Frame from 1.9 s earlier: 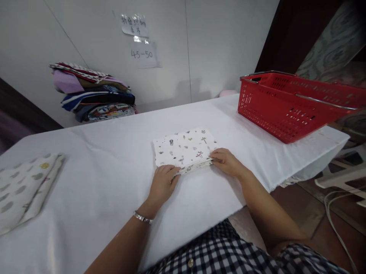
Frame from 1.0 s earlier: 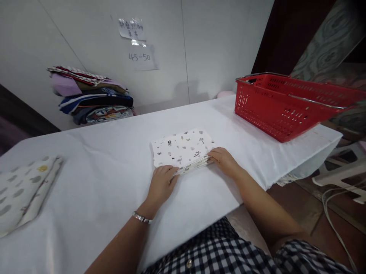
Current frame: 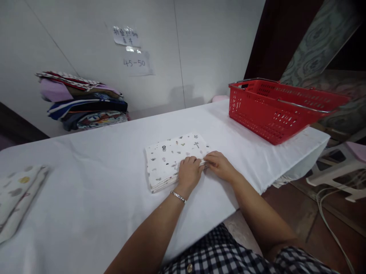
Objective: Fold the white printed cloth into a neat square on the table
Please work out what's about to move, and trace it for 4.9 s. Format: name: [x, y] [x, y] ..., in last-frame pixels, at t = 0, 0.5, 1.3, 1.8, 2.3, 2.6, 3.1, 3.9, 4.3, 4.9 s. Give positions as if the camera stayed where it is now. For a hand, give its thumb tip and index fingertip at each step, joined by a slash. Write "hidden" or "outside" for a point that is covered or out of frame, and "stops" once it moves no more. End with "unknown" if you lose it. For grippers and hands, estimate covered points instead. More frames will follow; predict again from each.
folded white cloth with small prints: [175, 158] [175, 159] [176, 159] [179, 158] [183, 157] [180, 159] [182, 158] [180, 159] [182, 158] [183, 160]
left hand: [203, 166]/[201, 164] [203, 166]/[201, 164] [202, 167]/[202, 165] [203, 169]/[201, 167] [183, 178]/[184, 177] [154, 182]/[157, 183] [153, 178]/[148, 172] [157, 170]/[150, 167] [155, 168]/[149, 167] [155, 175]/[145, 170]
right hand: [209, 164]/[203, 161] [215, 165]/[209, 156] [214, 161]/[211, 156] [215, 161]/[212, 158] [217, 161]/[215, 157] [217, 161]/[215, 157] [208, 155]/[211, 149] [203, 154]/[208, 149] [205, 154]/[207, 155] [205, 154]/[207, 154]

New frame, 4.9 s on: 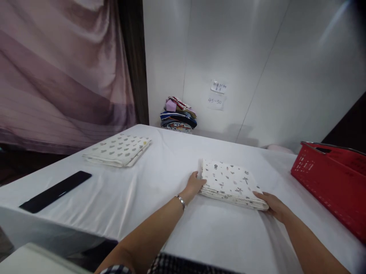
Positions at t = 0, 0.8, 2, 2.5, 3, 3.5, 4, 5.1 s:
folded white cloth with small prints: [230, 183] [225, 186] [225, 175] [219, 179] [217, 178] stops
left hand: [206, 180]/[198, 171] [204, 191]/[198, 175] [196, 169]/[201, 163] [189, 179]/[195, 173] [231, 197]/[234, 194] [232, 206]/[237, 196] stops
right hand: [253, 190]/[254, 192] [246, 178]/[249, 175] [213, 206]/[209, 192] [218, 217]/[211, 204] [243, 200]/[237, 192] [250, 175]/[248, 173] [250, 176]/[247, 174] [250, 176]/[247, 176]

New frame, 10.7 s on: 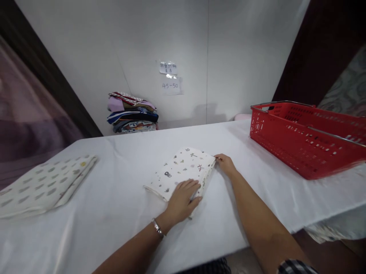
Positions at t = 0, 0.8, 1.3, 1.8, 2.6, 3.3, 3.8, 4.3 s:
folded white cloth with small prints: [182, 175] [189, 180] [186, 178] [189, 178] [190, 180] [190, 180] [191, 181] [188, 178]
left hand: [200, 199]/[203, 186] [166, 189]/[163, 184] [179, 196]/[179, 184] [178, 186]/[178, 177] [172, 177]/[172, 169] stops
right hand: [218, 160]/[214, 158] [207, 159]/[208, 152] [184, 189]/[186, 175] [185, 174]/[193, 164] [208, 158]/[210, 160] [208, 155]/[209, 157] [211, 155]/[212, 157] [207, 162]/[210, 166]

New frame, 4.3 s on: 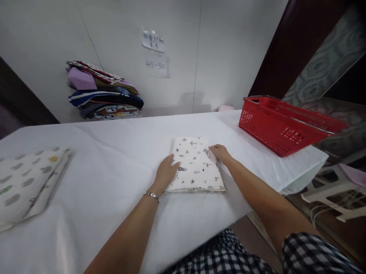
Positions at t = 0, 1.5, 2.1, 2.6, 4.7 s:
folded white cloth with small prints: [194, 164] [178, 168] [177, 170] [193, 181] [183, 169]
left hand: [178, 162]/[173, 155] [161, 162]/[156, 154] [194, 196]/[190, 179] [174, 198]/[176, 193] [159, 154]/[146, 152]
right hand: [210, 147]/[212, 151] [205, 186]/[205, 169] [198, 144]/[198, 142] [223, 174]/[220, 163] [199, 148]/[201, 141]

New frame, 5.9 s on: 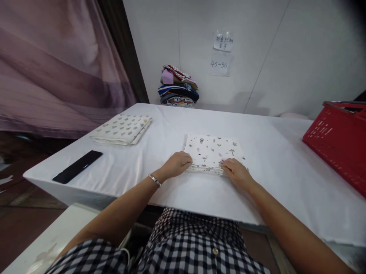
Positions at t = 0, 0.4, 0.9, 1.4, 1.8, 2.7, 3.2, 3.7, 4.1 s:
left hand: [192, 163]/[193, 166] [191, 167]/[192, 166] [189, 168]/[192, 165] [189, 167]/[190, 167] [188, 165]/[188, 168] [188, 168]/[191, 165] [192, 164]/[194, 163] [228, 172]/[230, 169] [244, 174]/[244, 173]
right hand: [224, 167]/[221, 170] [224, 171]/[220, 170] [224, 171]/[219, 168] [224, 170]/[219, 168] [224, 171]/[218, 169] [245, 178]/[240, 172] [252, 171]/[248, 169] [250, 173]/[246, 170] [251, 173]/[247, 174]

